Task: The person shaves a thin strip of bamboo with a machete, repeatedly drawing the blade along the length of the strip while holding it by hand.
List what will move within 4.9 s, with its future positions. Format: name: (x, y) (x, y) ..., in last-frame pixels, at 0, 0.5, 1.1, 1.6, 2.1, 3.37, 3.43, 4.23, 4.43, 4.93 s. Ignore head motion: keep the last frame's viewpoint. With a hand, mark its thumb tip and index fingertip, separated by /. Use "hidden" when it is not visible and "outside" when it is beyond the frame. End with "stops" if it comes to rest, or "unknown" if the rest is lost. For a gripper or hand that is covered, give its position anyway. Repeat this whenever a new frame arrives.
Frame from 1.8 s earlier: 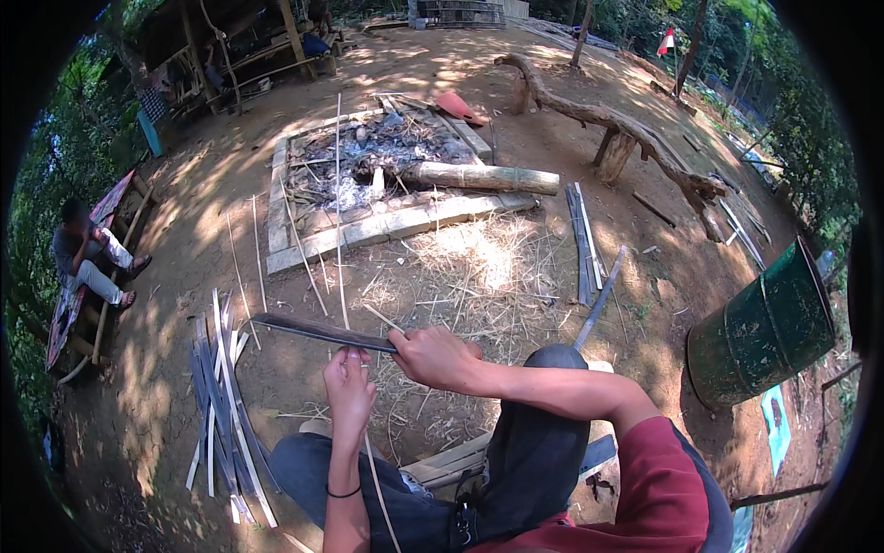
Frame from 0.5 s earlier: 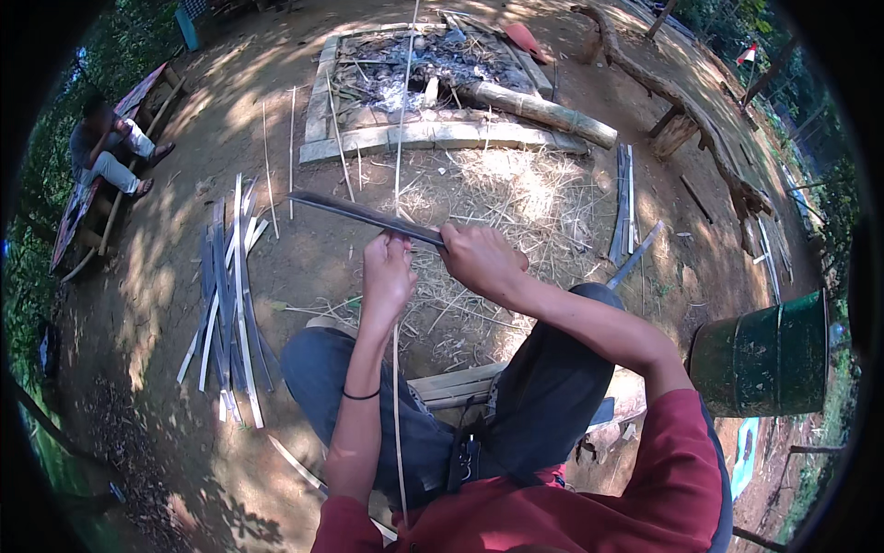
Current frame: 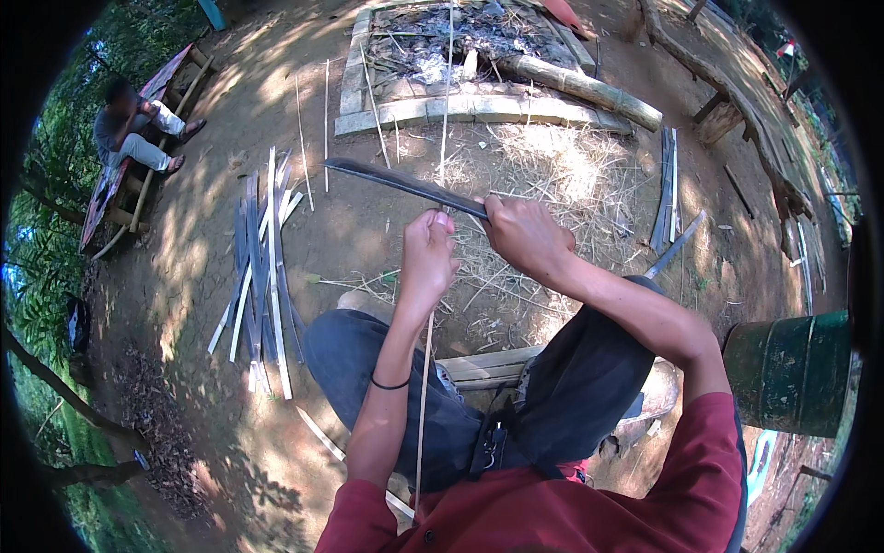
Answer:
machete with a reddish wooden handle: (449, 199) (462, 183) (465, 177) (450, 197) (469, 170) (464, 201) (460, 202) (457, 186) (447, 177) (467, 163)
long thin bamboo strip: (441, 235) (446, 232) (447, 237) (443, 236) (451, 237) (448, 239) (444, 239) (436, 203) (434, 187) (440, 198)
left hand: (443, 213)/(451, 231) (449, 216)/(457, 236) (450, 224)/(457, 244) (448, 223)/(456, 242) (456, 231)/(467, 247) (464, 192)/(473, 218) (459, 198)/(465, 225) (440, 199)/(443, 221) (434, 190)/(439, 213) (436, 204)/(443, 229)
right hand: (487, 212)/(501, 218) (497, 194)/(509, 203) (497, 196)/(511, 205) (497, 213)/(505, 216) (458, 215)/(466, 229) (503, 220)/(508, 215) (499, 224)/(505, 215) (498, 195)/(505, 198) (485, 192)/(494, 196) (504, 169)/(516, 178)

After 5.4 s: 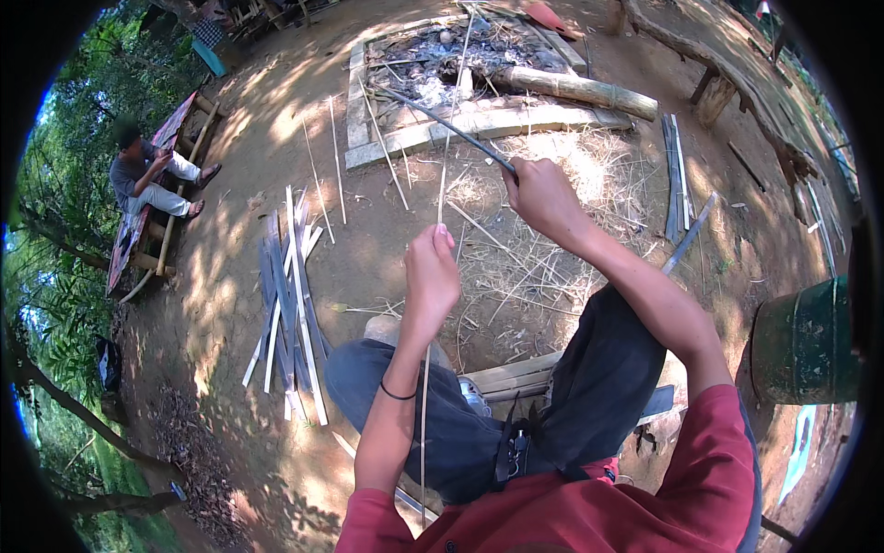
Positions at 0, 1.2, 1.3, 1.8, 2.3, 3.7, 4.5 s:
machete with a reddish wooden handle: (479, 145) (495, 167) (495, 166) (449, 217) (445, 213) (449, 256) (540, 109)
long thin bamboo strip: (439, 232) (468, 238) (468, 237) (460, 249) (452, 251) (449, 271) (484, 285)
left hand: (439, 225)/(445, 245) (462, 226)/(487, 247) (465, 228)/(488, 247) (459, 233)/(471, 258) (454, 232)/(462, 258) (452, 257)/(464, 275) (474, 332)/(478, 357)
right hand: (505, 171)/(515, 178) (474, 212)/(482, 217) (474, 212)/(480, 218) (489, 240)/(500, 232) (494, 223)/(503, 214) (496, 254)/(504, 247) (552, 132)/(562, 152)

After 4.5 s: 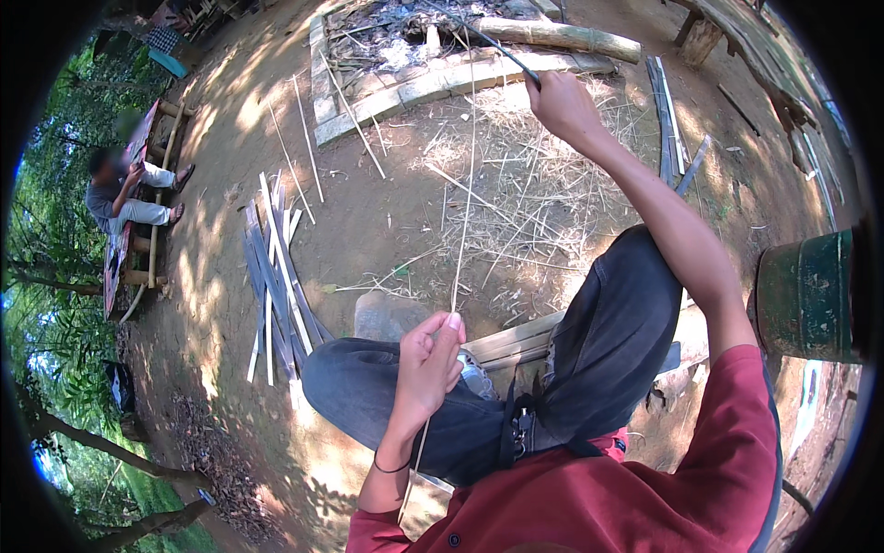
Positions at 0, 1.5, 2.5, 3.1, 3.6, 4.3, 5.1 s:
machete with a reddish wooden handle: (508, 55) (523, 108) (498, 129) (452, 265) (484, 129) (450, 261) (493, 124)
long thin bamboo strip: (460, 263) (487, 262) (465, 251) (428, 250) (446, 270) (425, 247) (456, 252)
left hand: (454, 317)/(462, 343) (479, 298)/(504, 321) (464, 290)/(489, 305) (434, 284)/(447, 293) (442, 312)/(457, 306) (431, 293)/(446, 285) (449, 313)/(475, 320)
right hand: (525, 79)/(539, 100) (485, 132)/(489, 143) (504, 166)/(503, 192) (512, 256)/(511, 245) (529, 148)/(537, 155) (505, 268)/(511, 251) (534, 146)/(541, 151)

